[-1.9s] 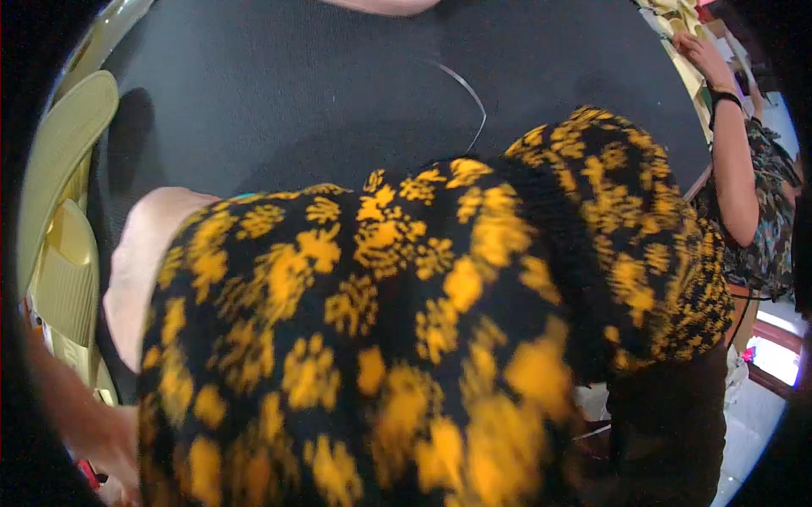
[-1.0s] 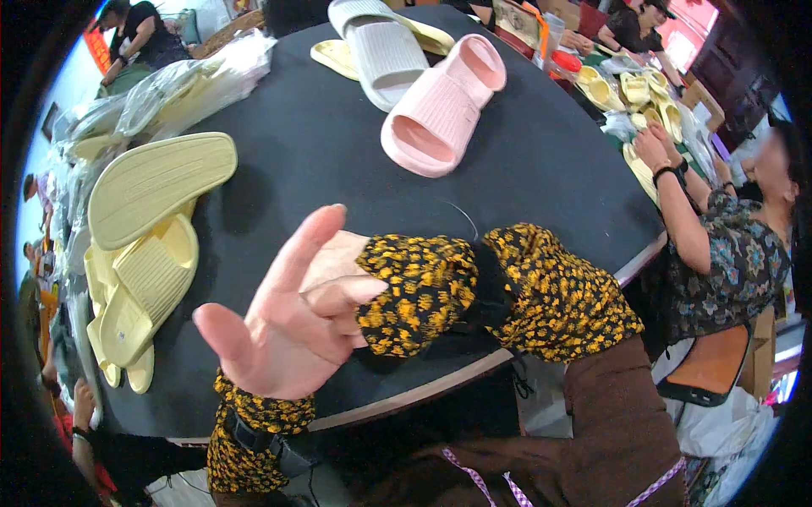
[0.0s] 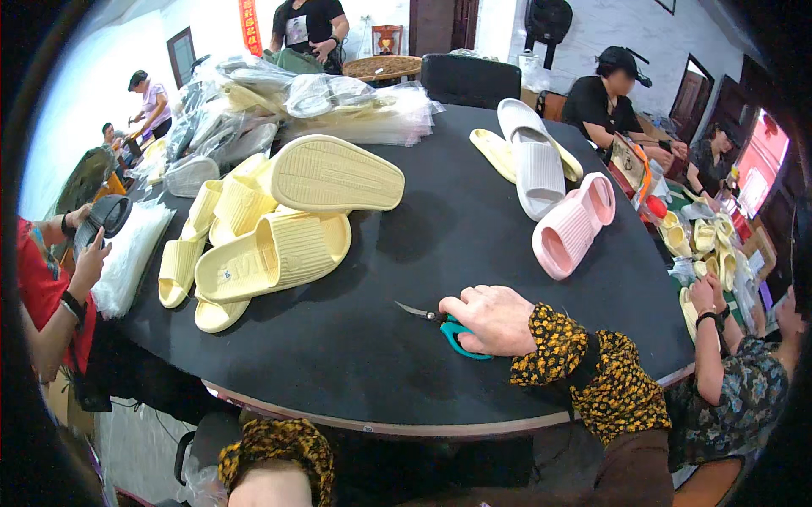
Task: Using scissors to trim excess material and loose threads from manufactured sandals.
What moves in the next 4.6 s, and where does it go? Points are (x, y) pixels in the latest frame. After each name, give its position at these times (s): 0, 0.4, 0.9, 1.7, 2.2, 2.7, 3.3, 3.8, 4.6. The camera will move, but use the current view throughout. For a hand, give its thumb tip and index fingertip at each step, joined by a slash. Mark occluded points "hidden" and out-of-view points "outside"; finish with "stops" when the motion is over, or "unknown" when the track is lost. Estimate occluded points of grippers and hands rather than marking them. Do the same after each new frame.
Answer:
teal-handled scissors: (452, 326) (451, 320) (464, 310) (473, 320) (494, 276) (489, 283) (513, 267) stops
yellow slide sandal: (274, 255) (274, 255) (274, 255) (319, 289) (269, 255) (273, 266) (423, 235) (418, 246) (418, 246)
yellow slide sandal: (336, 175) (336, 175) (336, 175) (336, 175) (336, 175) (336, 175) (492, 279) (541, 266) (541, 266)
black slide sandal: hidden hidden (309, 159) (309, 159) (309, 159) (309, 159) (309, 159) (312, 163) (341, 200)
right hand: (464, 332)/(452, 310) (468, 327)/(455, 306) (482, 321)/(466, 293) (489, 331)/(478, 302) (504, 292)/(504, 260) (481, 304)/(478, 272) (502, 281)/(500, 254) stops

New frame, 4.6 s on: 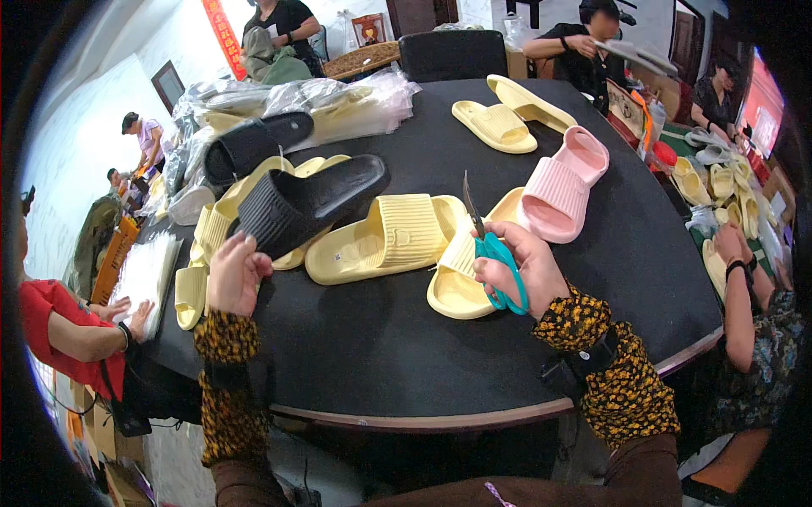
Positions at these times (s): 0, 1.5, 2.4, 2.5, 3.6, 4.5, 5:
teal-handled scissors: (490, 248) (424, 287) (384, 298) (385, 297) (415, 269) (414, 272) (422, 264)
black slide sandal: (308, 203) (386, 296) stops
black slide sandal: (255, 144) (320, 201) (319, 246) stops
left hand: (249, 236)/(252, 230) (333, 232)/(336, 220) (339, 215)/(340, 219) (339, 214)/(340, 219) (278, 237)/(279, 217) (288, 354)/(282, 352) (290, 442)/(285, 442)
right hand: (480, 264)/(475, 237) (425, 320)/(400, 287) (387, 321)/(364, 307) (388, 320)/(364, 306) (412, 286)/(396, 271) (411, 291)/(396, 277) (415, 278)/(403, 268)

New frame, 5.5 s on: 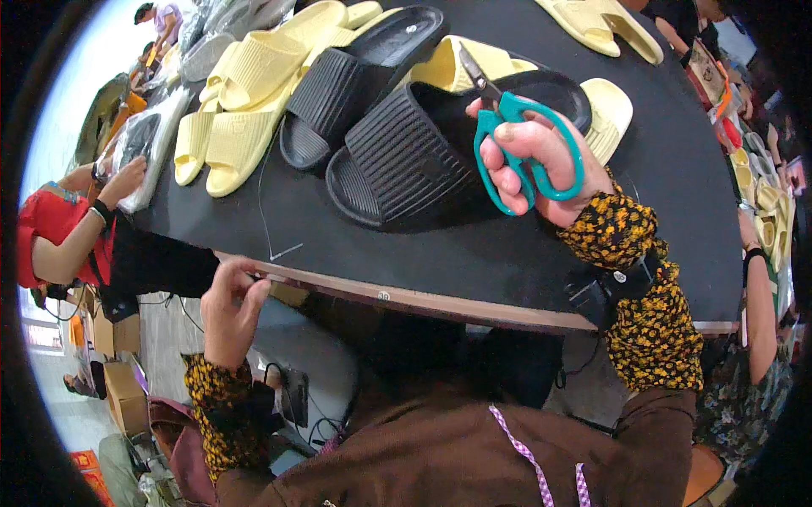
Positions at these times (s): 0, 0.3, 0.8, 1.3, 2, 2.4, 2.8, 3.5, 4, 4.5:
teal-handled scissors: (504, 114) (501, 109) (499, 113) (509, 99) (584, 59) (588, 54) (592, 58) (610, 67) (616, 75) (610, 85)
yellow slide sandal: (453, 65) (453, 65) (453, 65) (453, 65) (471, 40) (542, 32) (580, 28) (600, 39) (544, 43) (544, 43)
yellow slide sandal: (605, 119) (605, 119) (605, 119) (605, 119) (603, 87) (634, 80) (630, 102) (650, 110) (662, 105) (662, 105)
black slide sandal: (438, 150) (438, 150) (438, 150) (437, 124) (456, 89) (546, 69) (595, 73) (627, 83) (642, 82) (642, 82)
black slide sandal: (351, 85) (351, 85) (351, 85) (360, 64) outside outside outside (597, 4) (578, 15) (578, 15)
left hand: (264, 285)/(255, 274) (266, 254)/(261, 248) (285, 347)/(283, 335) (300, 168)/(286, 98) (398, 74)/(375, 11) (462, 50)/outside (508, 45)/outside (563, 49)/outside (544, 100)/(548, 67) (482, 130)/(498, 112)
right hand: (498, 126)/(474, 118) (501, 119)/(470, 108) (497, 135)/(472, 124) (494, 116)/(479, 88) (574, 56)/(566, 42) (579, 54)/(567, 39) (577, 60)/(567, 40) (600, 64)/(592, 53) (607, 73)/(599, 64) (603, 79)/(597, 70)

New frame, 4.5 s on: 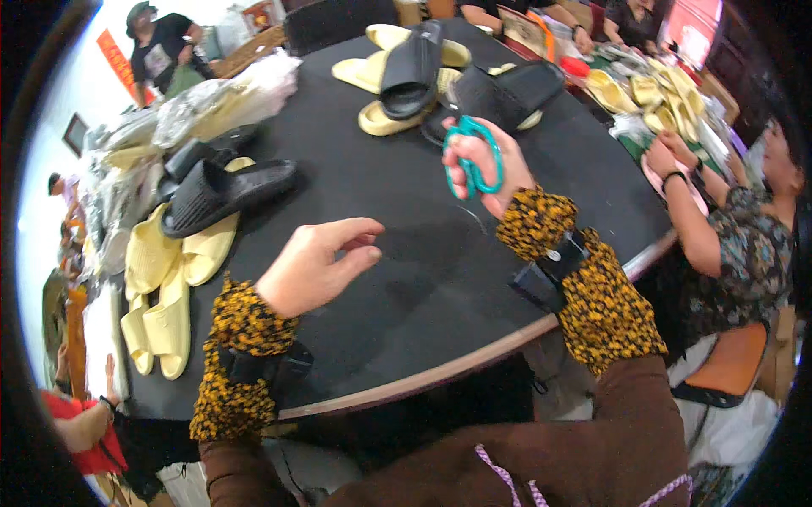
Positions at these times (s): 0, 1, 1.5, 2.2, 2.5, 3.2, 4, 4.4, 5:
teal-handled scissors: (466, 137) (466, 128) (467, 123) (478, 128) (466, 129) (472, 137) (471, 135) (432, 175) (411, 222)
black slide sandal: (225, 195) (225, 195) (225, 195) (225, 195) (225, 195) (225, 195) (255, 184) (340, 255) (340, 317)
black slide sandal: (203, 155) (203, 155) (203, 155) (203, 155) (203, 155) (203, 155) (203, 155) (267, 191) (288, 209)
thin clear plastic thread: (475, 217) (490, 225) (406, 290) (273, 386) hidden hidden hidden hidden hidden
thin clear plastic thread: hidden hidden hidden hidden hidden hidden hidden (312, 187) (316, 226)
left hand: (373, 253)/(379, 227) (433, 253)/(431, 243) (440, 209)/(442, 193) (253, 374)/(251, 372) (251, 453)/(251, 453) (172, 395)/(172, 386) (193, 192)/(197, 186) (259, 296)/(254, 255) (263, 361)/(261, 344)

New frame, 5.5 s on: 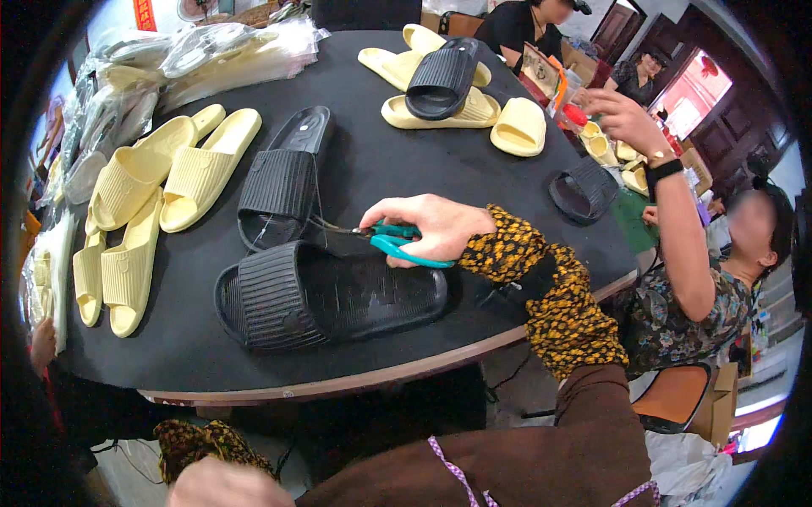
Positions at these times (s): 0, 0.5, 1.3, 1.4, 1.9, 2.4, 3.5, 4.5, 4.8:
teal-handled scissors: (383, 236) (395, 218) (404, 213) (402, 215) (402, 227) (399, 225) hidden (430, 188) (431, 184)
thin clear plastic thread: (317, 200) (317, 200) (317, 200) (317, 200) (317, 200) (317, 200) (339, 154) (225, 368) hidden
right hand: (395, 256)/(369, 229) (398, 238)/(383, 214) (410, 228)/(392, 200) (411, 230)/(392, 203) (413, 242)/(389, 219) (414, 241)/(389, 219) unknown

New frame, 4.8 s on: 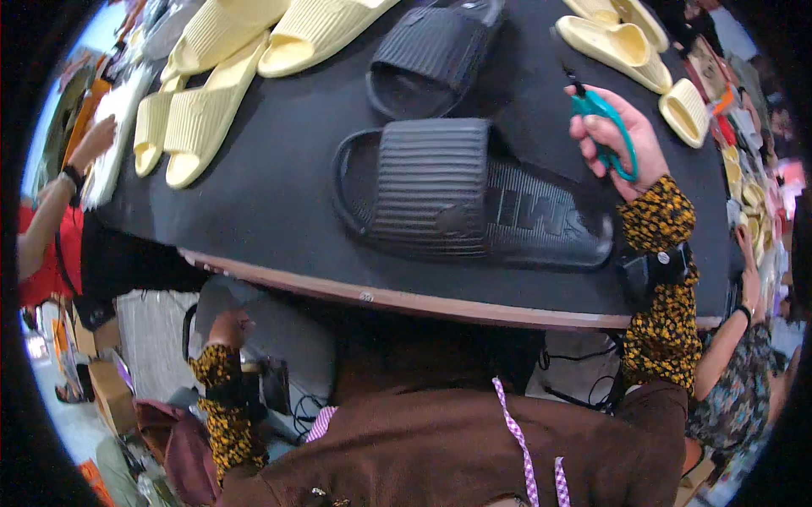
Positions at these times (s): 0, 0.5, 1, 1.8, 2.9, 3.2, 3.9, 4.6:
teal-handled scissors: (590, 106) (587, 110) (565, 91) (619, 71) (626, 82) (614, 68) (600, 81) (561, 113)
black slide sandal: (463, 193) (463, 193) (479, 198) (476, 109) (328, 14) (201, 14) (389, 147) (459, 44)
black slide sandal: (431, 57) (431, 57) (431, 57) (458, 26) outside hidden (398, 47) outside
left hand: (240, 321)/(235, 318) (295, 239)/(303, 189) (409, 220)/(458, 184) (470, 80)/(485, 54) outside unknown
right hand: (584, 119)/(571, 91) (574, 120)/(565, 90) (564, 102)/(558, 77) (616, 79)/(627, 60) (617, 79)/(629, 62) (609, 78)/(618, 60) (592, 91)/(601, 70) (558, 130)/(556, 99)

